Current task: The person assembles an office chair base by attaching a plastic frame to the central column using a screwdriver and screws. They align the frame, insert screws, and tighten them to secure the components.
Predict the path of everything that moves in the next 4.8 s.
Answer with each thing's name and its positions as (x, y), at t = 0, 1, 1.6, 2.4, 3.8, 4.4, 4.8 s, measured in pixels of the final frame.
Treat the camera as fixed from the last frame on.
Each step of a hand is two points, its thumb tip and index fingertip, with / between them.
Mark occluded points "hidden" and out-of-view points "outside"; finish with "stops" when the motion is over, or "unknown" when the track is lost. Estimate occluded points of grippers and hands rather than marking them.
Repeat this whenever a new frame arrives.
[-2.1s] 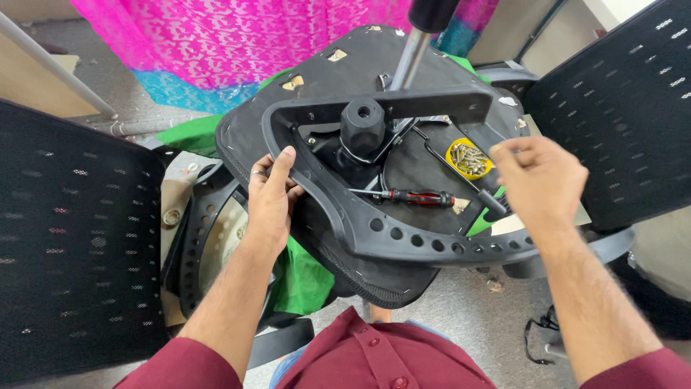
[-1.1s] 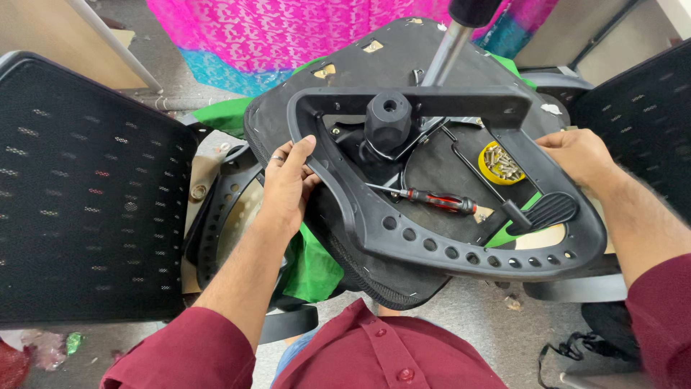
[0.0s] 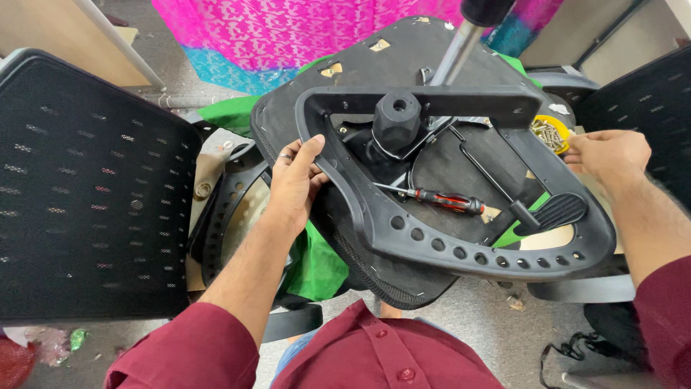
black plastic armrest frame: (383, 219) (375, 223) (373, 222) (374, 223) (371, 245) stops
small metal screw: hidden hidden hidden hidden (418, 172) (387, 169) (374, 167)
left hand: (317, 138)/(311, 142) (311, 143)/(307, 145) (311, 143)/(311, 142) (310, 143)/(307, 146) (405, 178)/(425, 184) (371, 172)/(393, 176) (359, 172)/(385, 173)
right hand: (575, 139)/(576, 142) (552, 144)/(551, 141) (549, 141)/(549, 137) (545, 143)/(548, 138) (424, 180)/(433, 171) (447, 187)/(452, 179) (439, 223)/(450, 200)

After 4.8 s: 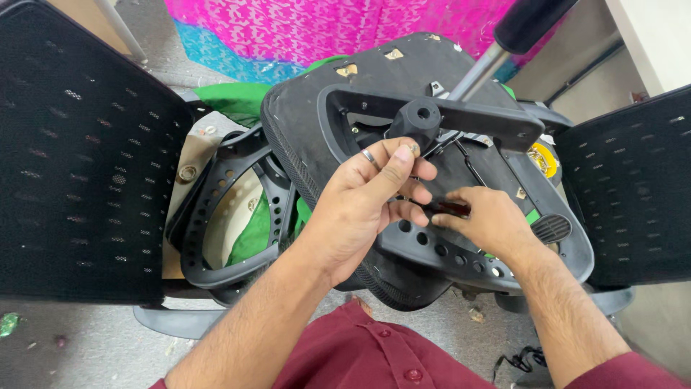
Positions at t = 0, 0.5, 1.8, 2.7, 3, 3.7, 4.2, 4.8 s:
red and black screwdriver: (442, 205) (471, 173) (504, 123) (502, 120) (498, 123) (495, 124) (491, 122) (483, 113)
small metal screw: (415, 148) (361, 161) (378, 161) (377, 159) (376, 160) (374, 160) (372, 161) (368, 160)
left hand: (401, 150)/(421, 155) (348, 160)/(363, 171) (373, 162)/(381, 168) (370, 161)/(376, 173) (370, 161)/(377, 174) (368, 162)/(375, 173) (368, 161)/(376, 171) (364, 161)/(371, 169)
right hand: (441, 218)/(452, 198) (477, 179)/(494, 152) (510, 111)/(606, 74) (502, 112)/(602, 71) (502, 112)/(600, 71) (497, 112)/(595, 71) (493, 113)/(589, 70) (470, 129)/(582, 63)

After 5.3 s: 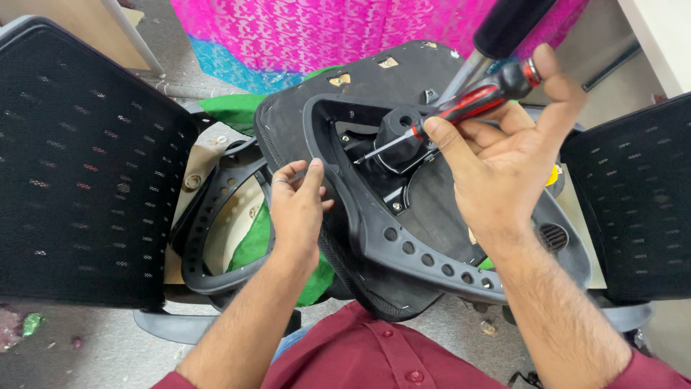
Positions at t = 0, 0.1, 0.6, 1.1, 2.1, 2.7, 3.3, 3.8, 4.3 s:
red and black screwdriver: (449, 115) (438, 111) (390, 110) (382, 112) (383, 112) (344, 109) (344, 101) (337, 98) (344, 97)
small metal screw: (357, 162) (356, 162) (348, 164) (348, 164) (346, 162) stops
left hand: (316, 162)/(307, 162) (316, 156)/(321, 165) (322, 147)/(343, 165) (323, 146)/(345, 164) (323, 147)/(344, 165) (324, 147)/(341, 166) (323, 148)/(345, 164) stops
right hand: (437, 125)/(540, 59) (424, 123)/(517, 54) (376, 120)/(426, 50) (371, 120)/(412, 52) (370, 123)/(411, 57) (341, 122)/(340, 56) (336, 108)/(335, 43) (325, 103)/(317, 34) (336, 91)/(338, 30)

